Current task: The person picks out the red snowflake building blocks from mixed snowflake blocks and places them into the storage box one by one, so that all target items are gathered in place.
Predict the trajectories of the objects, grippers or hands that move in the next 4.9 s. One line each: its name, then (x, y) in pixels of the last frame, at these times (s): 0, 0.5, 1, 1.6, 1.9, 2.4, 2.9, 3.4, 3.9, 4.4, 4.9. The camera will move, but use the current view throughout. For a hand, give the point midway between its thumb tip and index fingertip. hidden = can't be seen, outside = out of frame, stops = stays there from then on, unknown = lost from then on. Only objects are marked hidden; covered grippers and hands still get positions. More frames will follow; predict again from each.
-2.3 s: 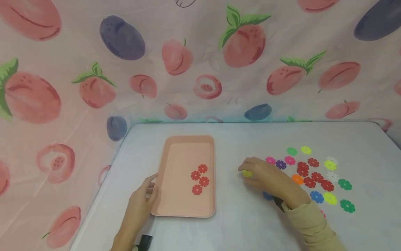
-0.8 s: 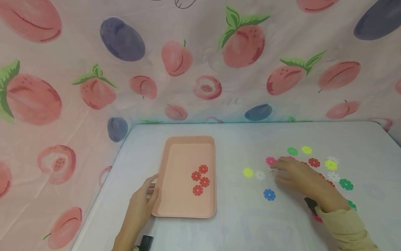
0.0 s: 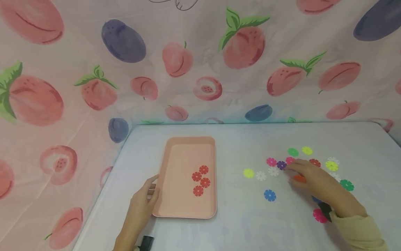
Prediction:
red snowflake block: (304, 167) (304, 167) (304, 167) (304, 167) (303, 168) (303, 168) (304, 168) (304, 168) (304, 167) (302, 166) (295, 166)
right hand: (287, 178) (295, 177) (299, 176) (300, 175) (300, 175) (299, 174) (300, 173) (300, 173) (299, 173) (296, 172) (289, 171)

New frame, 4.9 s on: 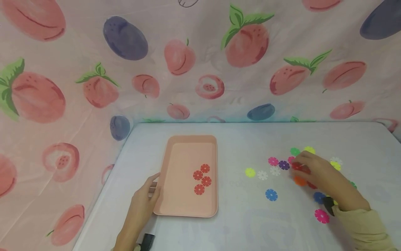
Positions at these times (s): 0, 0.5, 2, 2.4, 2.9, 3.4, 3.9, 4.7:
red snowflake block: (298, 166) (286, 167) (256, 172) (248, 173) (237, 176) (227, 178) (219, 181) (209, 186)
right hand: (291, 170) (282, 170) (252, 176) (243, 177) (233, 180) (224, 182) (215, 185) (206, 191)

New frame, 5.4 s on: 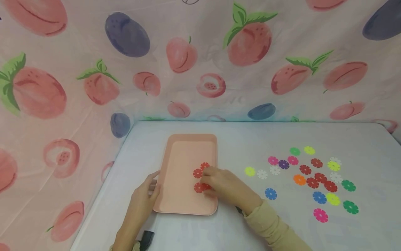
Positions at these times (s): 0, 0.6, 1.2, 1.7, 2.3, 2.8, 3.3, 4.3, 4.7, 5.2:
right hand: (203, 191) (203, 194) (203, 195) (208, 193) (222, 188) (234, 186) (244, 185) (268, 182) (279, 183) (292, 182)

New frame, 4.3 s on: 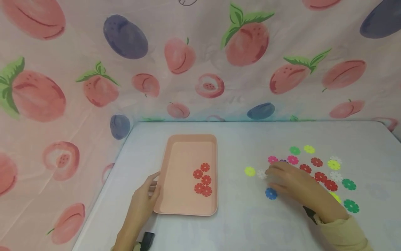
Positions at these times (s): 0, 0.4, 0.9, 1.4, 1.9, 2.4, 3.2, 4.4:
right hand: (268, 182) (279, 182) (292, 182) (305, 186) (309, 187) (309, 186) (307, 184) (308, 183)

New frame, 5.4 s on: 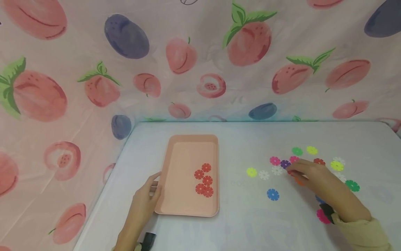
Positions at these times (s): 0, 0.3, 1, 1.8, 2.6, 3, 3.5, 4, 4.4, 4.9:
red snowflake block: (293, 173) (286, 172) (271, 170) (255, 172) (233, 172) (224, 173) (215, 174) (206, 175) (200, 177) (198, 179)
right hand: (290, 175) (283, 174) (268, 173) (252, 175) (231, 176) (222, 176) (212, 177) (205, 179) (200, 181) (198, 181)

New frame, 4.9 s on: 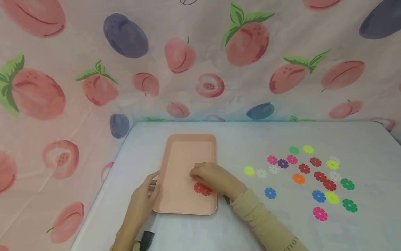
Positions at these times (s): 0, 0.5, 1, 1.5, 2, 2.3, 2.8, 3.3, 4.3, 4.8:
right hand: (196, 180) (195, 180) (195, 179) (198, 179) (206, 178) (210, 176) (220, 175) (229, 175) (246, 174) (255, 173)

